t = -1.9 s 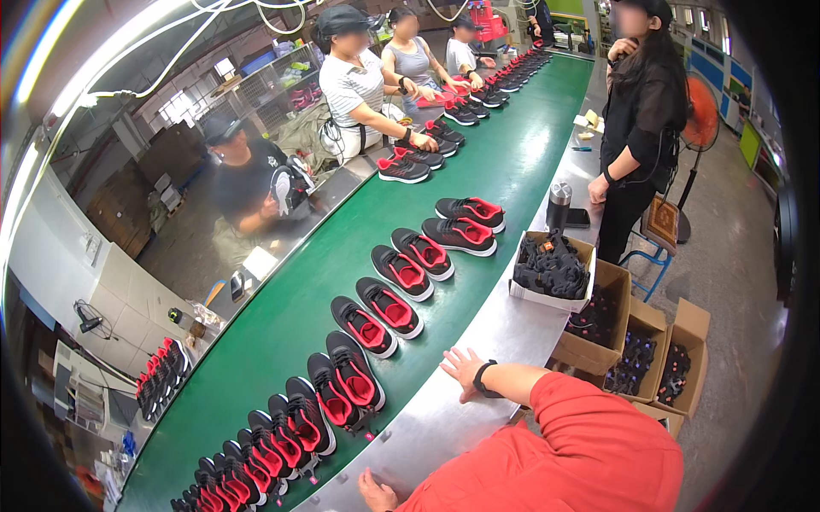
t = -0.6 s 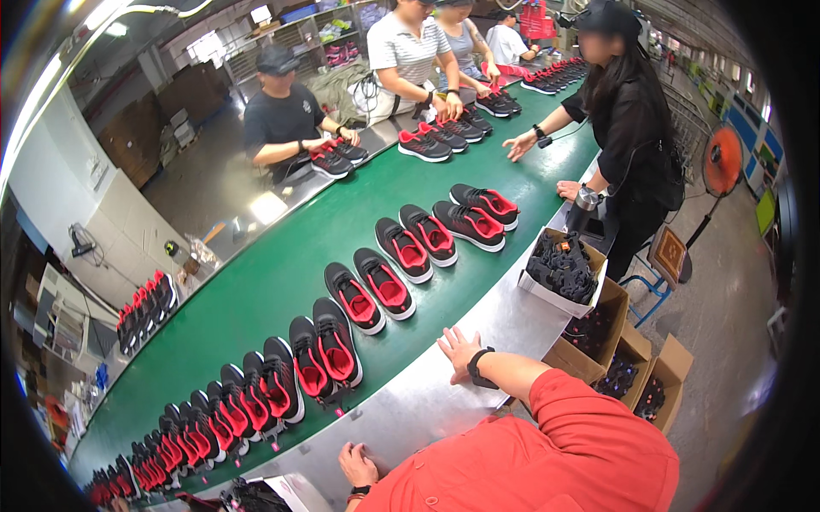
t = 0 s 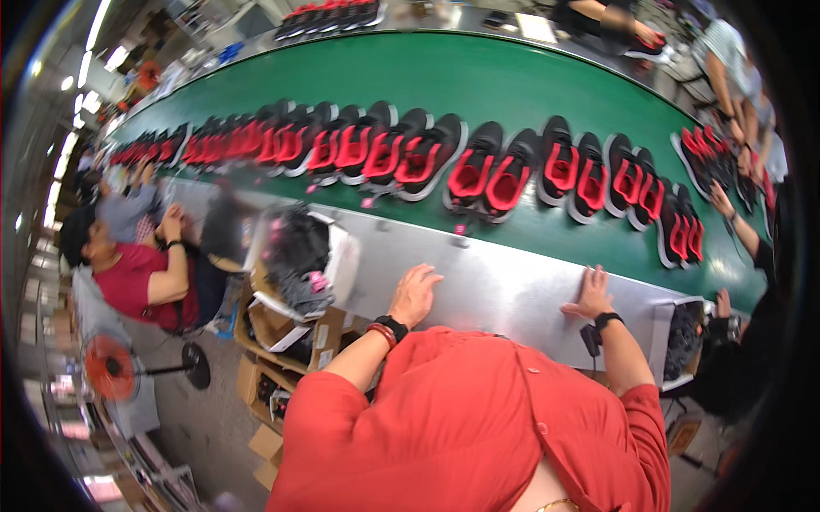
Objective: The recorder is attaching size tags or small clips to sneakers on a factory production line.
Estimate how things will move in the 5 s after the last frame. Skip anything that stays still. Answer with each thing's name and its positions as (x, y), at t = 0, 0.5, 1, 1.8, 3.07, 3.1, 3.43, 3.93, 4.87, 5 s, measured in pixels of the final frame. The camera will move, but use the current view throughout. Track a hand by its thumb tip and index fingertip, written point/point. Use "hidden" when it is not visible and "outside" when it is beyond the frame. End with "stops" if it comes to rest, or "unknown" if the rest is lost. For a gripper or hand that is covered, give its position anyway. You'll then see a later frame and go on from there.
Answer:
bundle of black plastic shoe hangers: (311, 287) (311, 287) (325, 296) (273, 303) (589, 305) (581, 305) (567, 303) (559, 314) (571, 329) (570, 329)
left hand: (426, 290)/(438, 277) (331, 314)/(302, 260) (323, 317)/(312, 258) (264, 317)/(269, 286) (546, 320)/(573, 284) (543, 321)/(570, 288) (532, 315)/(556, 279) (523, 307)/(531, 291) (536, 330)/(546, 316) (541, 330)/(549, 315)

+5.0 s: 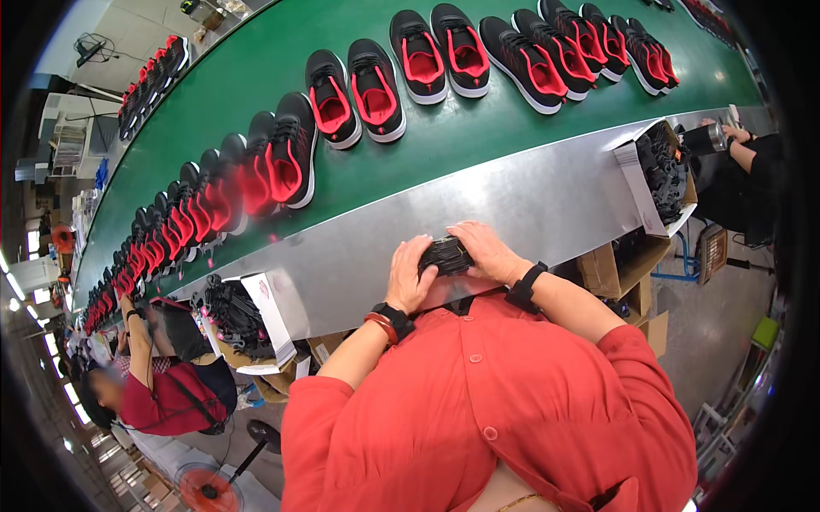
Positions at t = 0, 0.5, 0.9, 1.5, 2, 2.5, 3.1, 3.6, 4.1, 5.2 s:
bundle of black plastic shoe hangers: (445, 256) (444, 240) (417, 215) (452, 239) (473, 239) (490, 234) (460, 207) (491, 202) (509, 192) (512, 195)
thin rubber band: hidden hidden hidden hidden hidden (504, 244) (493, 260) hidden hidden hidden
left hand: (432, 262)/(431, 241) (432, 243)/(416, 217) (404, 223)/(429, 212) (447, 225)/(456, 257) (493, 277)/(493, 257) (470, 276)/(487, 248) (456, 239)/(453, 210) (470, 227)/(477, 218) (476, 199)/(475, 188) (475, 194)/(475, 185)
right hand: (466, 268)/(448, 228) (463, 260)/(452, 220) (429, 272)/(420, 220) (473, 276)/(469, 263) (480, 249)/(473, 244) (518, 231)/(513, 208) (506, 297)/(510, 286) (599, 237)/(589, 251) (603, 245)/(599, 254) (529, 219)/(526, 212)

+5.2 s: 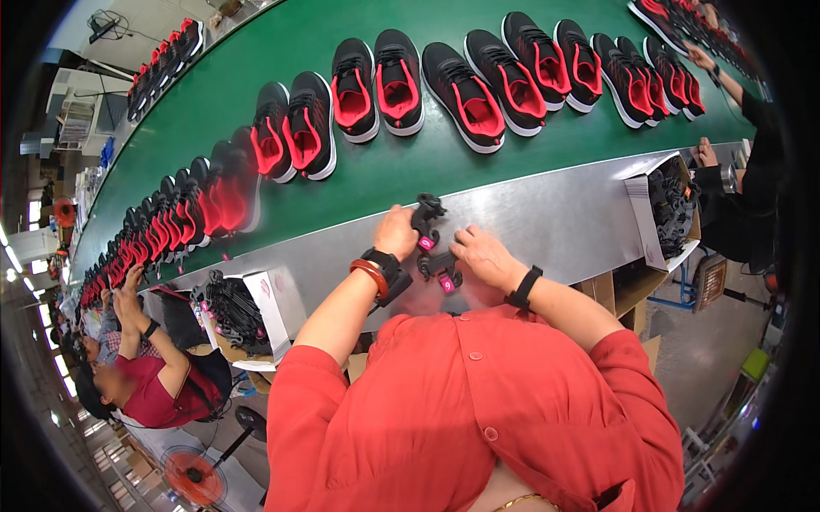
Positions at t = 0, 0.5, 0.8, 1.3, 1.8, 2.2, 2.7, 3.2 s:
bundle of black plastic shoe hangers: (433, 243) (440, 263) (434, 238) stops
black shoe hanger with pink size tag: hidden hidden (441, 238) (339, 198) (291, 199) (271, 226) (291, 201) (283, 209)
left hand: (412, 229)/(414, 220) (435, 241)/(438, 217) (298, 193)/(295, 173) (265, 177)/(273, 173) (272, 185)/(280, 179) stops
right hand: (462, 261)/(460, 253) (460, 241)/(449, 226) (468, 238)/(460, 225) (351, 204)/(347, 188) (294, 205)/(302, 187) (280, 227)/(278, 213) (296, 207)/(302, 188) (286, 218)/(293, 198)

